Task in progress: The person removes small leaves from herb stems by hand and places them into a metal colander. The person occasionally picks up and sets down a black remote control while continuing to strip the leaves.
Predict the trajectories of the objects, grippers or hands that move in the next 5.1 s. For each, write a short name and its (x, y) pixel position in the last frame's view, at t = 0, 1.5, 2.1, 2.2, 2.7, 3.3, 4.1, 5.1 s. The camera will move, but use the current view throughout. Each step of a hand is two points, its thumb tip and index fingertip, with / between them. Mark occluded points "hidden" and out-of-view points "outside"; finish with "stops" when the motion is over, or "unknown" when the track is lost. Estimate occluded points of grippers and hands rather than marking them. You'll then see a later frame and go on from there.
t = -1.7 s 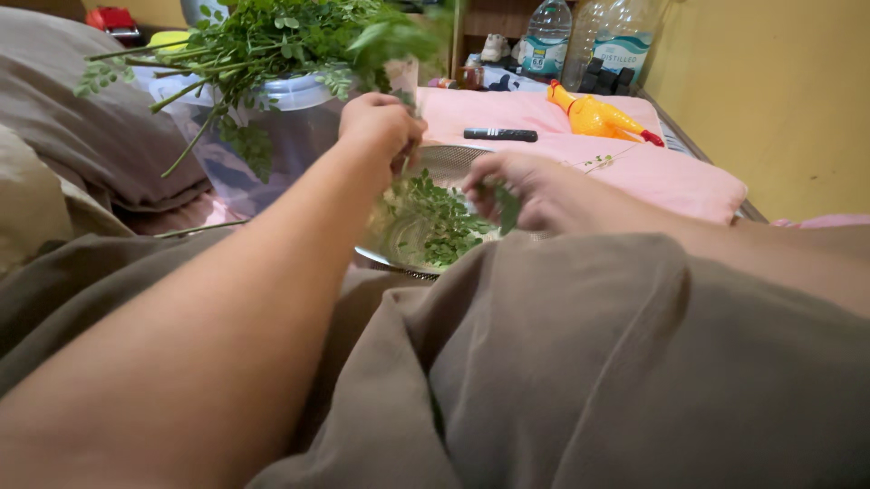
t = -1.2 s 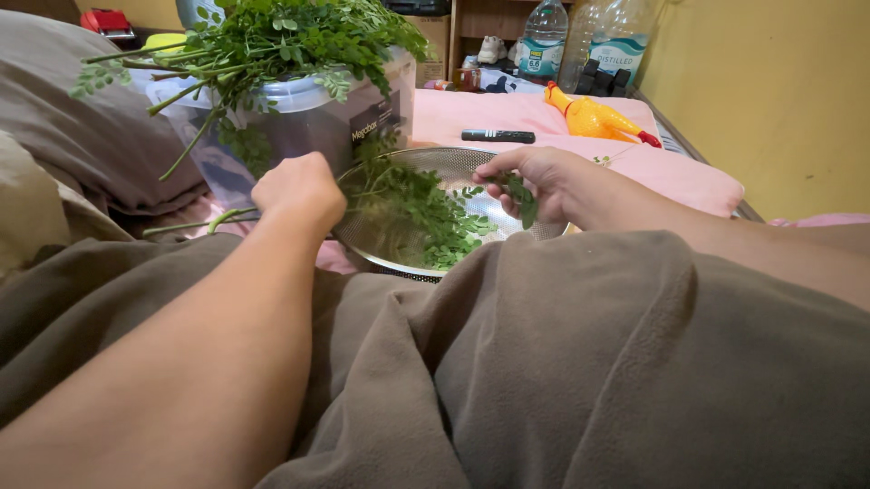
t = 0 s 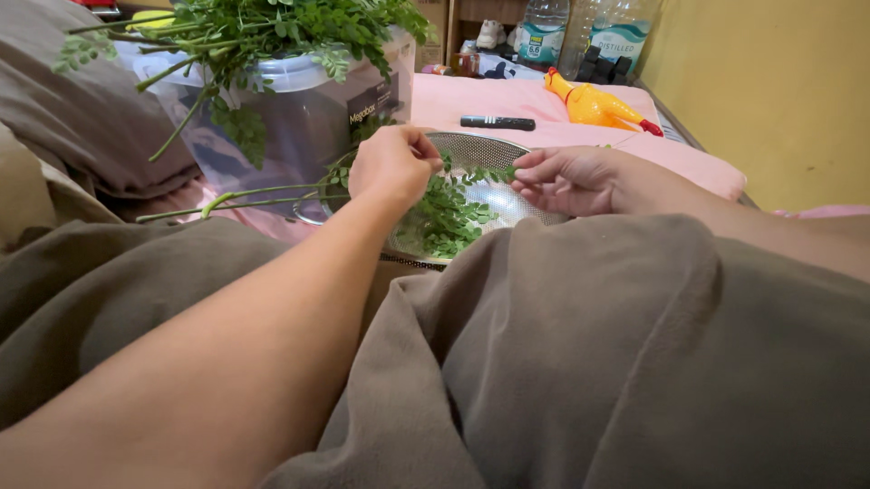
small herb sprig: (483, 174) (482, 156) (485, 162) (487, 160) (487, 163) stops
left hand: (438, 166)/(432, 162) (505, 141)/(501, 123) (497, 143)/(498, 160) (497, 140)/(501, 155) (499, 146)/(504, 163) (490, 144)/(498, 155) stops
right hand: (526, 170)/(525, 162) (504, 147)/(469, 86) (507, 138)/(491, 113) (508, 134)/(497, 124) (509, 139)/(504, 123) (506, 126)/(506, 120) (512, 128)/(525, 112) (505, 140)/(506, 128)

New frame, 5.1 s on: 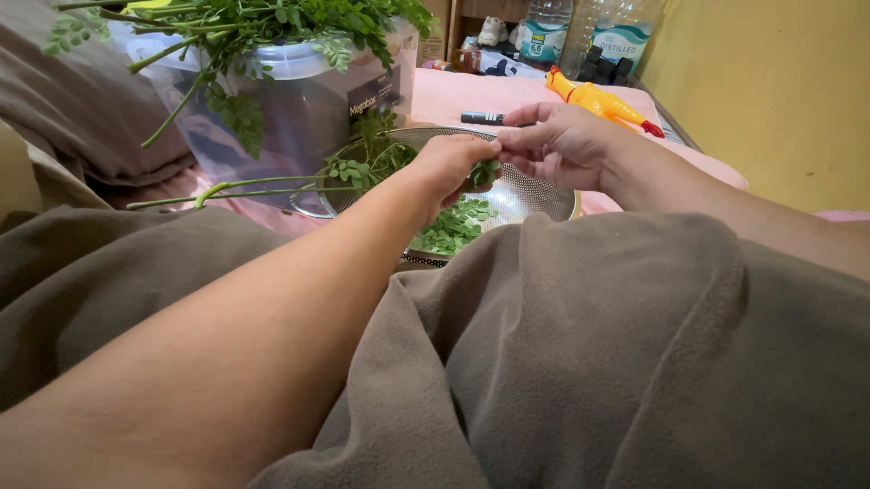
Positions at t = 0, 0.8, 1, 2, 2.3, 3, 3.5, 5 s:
small herb sprig: (487, 163) (514, 140) (530, 146) (520, 146) (519, 149) (459, 125) hidden hidden
left hand: (494, 144)/(500, 155) (488, 164)/(489, 178) (472, 200)/(465, 201) (487, 181)/(483, 194) (483, 174)/(480, 186) (468, 136)/(462, 134) (428, 272)/(408, 251) (467, 202)/(458, 209)
right hand: (507, 135)/(509, 123) (540, 125)/(559, 104) (545, 129)/(553, 112) (544, 122)/(542, 121) (542, 122)/(537, 128) (483, 141)/(478, 158) (590, 147)/(651, 136) (489, 190)/(480, 201)

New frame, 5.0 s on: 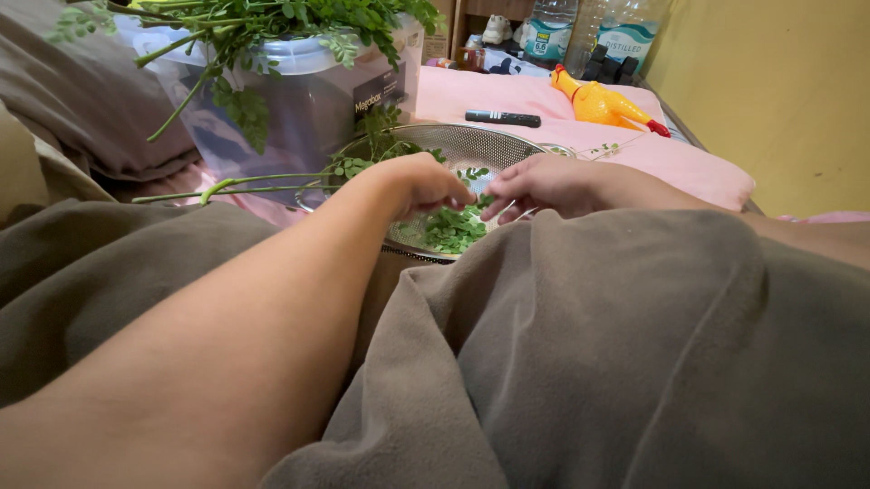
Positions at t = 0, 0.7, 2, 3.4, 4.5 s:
tiny herb sprig: (480, 201) (486, 183) (495, 177) (484, 179) (484, 175)
left hand: (473, 198)/(464, 206) (478, 185)/(470, 195) (494, 169)/(484, 164) (478, 171)/(483, 172) (468, 171)/(474, 188)
right hand: (495, 187)/(486, 198) (502, 181)/(493, 183) (503, 170)/(503, 170) (491, 169)/(488, 173) (500, 165)/(499, 173)

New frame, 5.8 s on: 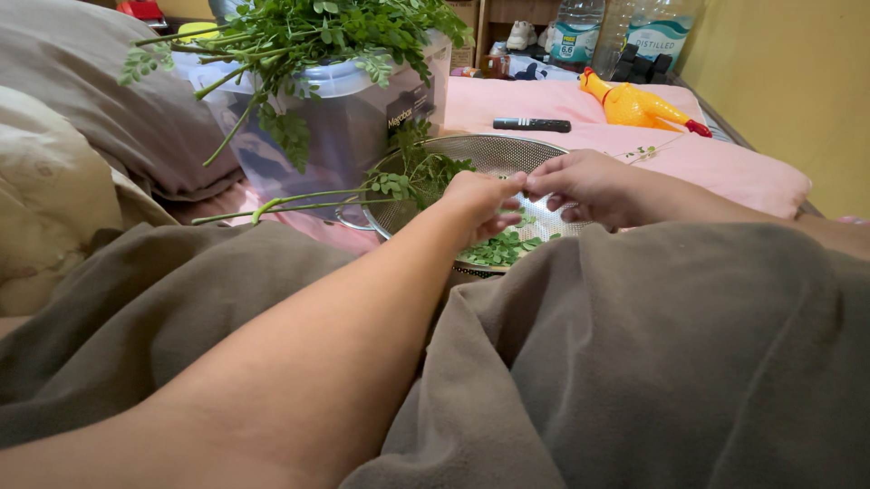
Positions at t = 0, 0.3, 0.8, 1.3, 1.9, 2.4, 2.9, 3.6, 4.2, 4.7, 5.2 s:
tiny herb sprig: (525, 187) (520, 183) (511, 183) (522, 184) (515, 184) (513, 184) (515, 182) (514, 183) (523, 187) (579, 153) hidden
left hand: (522, 183)/(514, 196) (522, 185)/(516, 187) (496, 174)/(497, 192) (517, 179)/(505, 186) (513, 193)/(497, 202) (507, 187)/(500, 196) (504, 184)/(496, 195) (517, 195)/(503, 198) (514, 197)/(500, 202) (494, 175)/(498, 203) (487, 196)/(480, 201)
right hand: (531, 183)/(529, 187) (526, 189)/(523, 192) (524, 182)/(527, 186) (526, 176)/(523, 182) (529, 180)/(529, 184) (528, 196)/(521, 196) (528, 188)/(528, 192) (528, 183)/(524, 192) (532, 182)/(534, 189) (589, 142)/(590, 149) (649, 185)/(661, 181)

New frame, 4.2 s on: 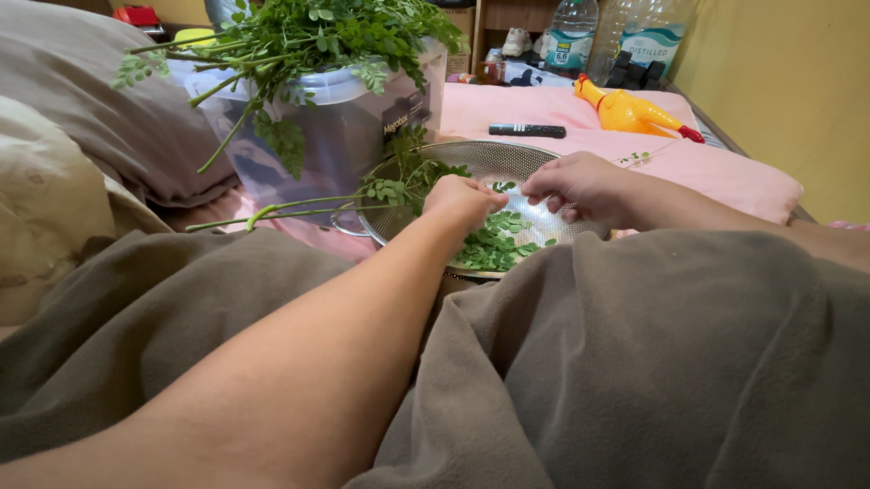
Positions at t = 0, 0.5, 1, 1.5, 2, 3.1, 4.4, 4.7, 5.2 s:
long branched herb stalk: (364, 197) (364, 197) (364, 197) (342, 200) (349, 197) (332, 199) (343, 215) stops
tiny herb sprig: (517, 192) (573, 158) hidden hidden hidden hidden hidden hidden hidden
leafy herb frond: hidden hidden hidden hidden hidden hidden (550, 27) (553, 36) (490, 91)
left hand: (507, 201)/(494, 207) (488, 179)/(492, 208) (481, 200)/(474, 205) (400, 193)/(401, 180) (426, 180)/(432, 182) (412, 181)/(415, 181) (481, 42)/(474, 45) (490, 55)/(488, 62) (455, 108)/(453, 127)
right hand: (526, 187)/(528, 194) (582, 147)/(583, 154) (641, 190)/(653, 185) (557, 159)/(560, 150) (531, 129)/(528, 128) (729, 214)/(736, 213) (461, 139)/(447, 153) (465, 151)/(451, 158) (473, 155)/(466, 164)

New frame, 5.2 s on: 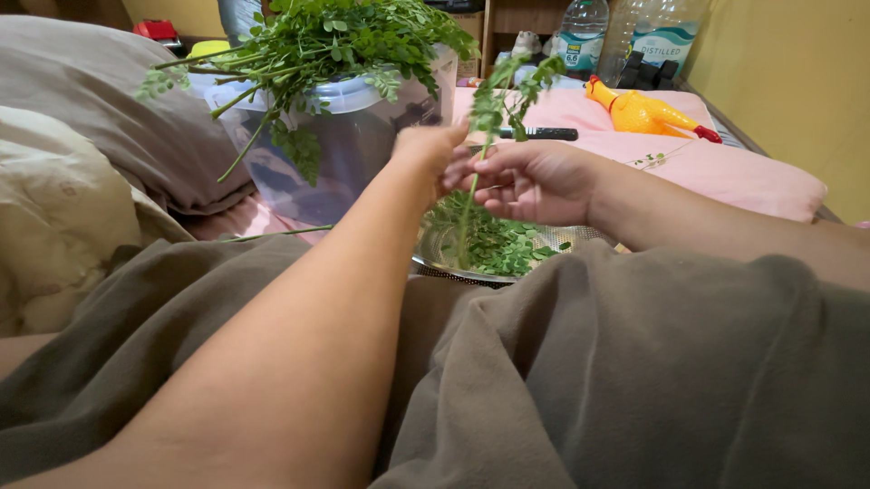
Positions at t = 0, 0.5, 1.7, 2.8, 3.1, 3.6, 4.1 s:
leafy herb frond: (500, 98) (540, 94) (555, 97) (554, 84) (549, 88) (558, 93) (560, 97)
left hand: (466, 115)/(464, 133) (497, 142)/(493, 143) (517, 117)/(513, 131) (519, 114)/(513, 133) (523, 115)/(520, 132) (527, 119)/(518, 140) (528, 120)/(516, 142)
right hand: (485, 161)/(478, 170) (495, 168)/(483, 170) (540, 97)/(521, 125) (555, 119)/(551, 123) (550, 114)/(535, 124) (543, 132)/(532, 134) (545, 132)/(534, 130)

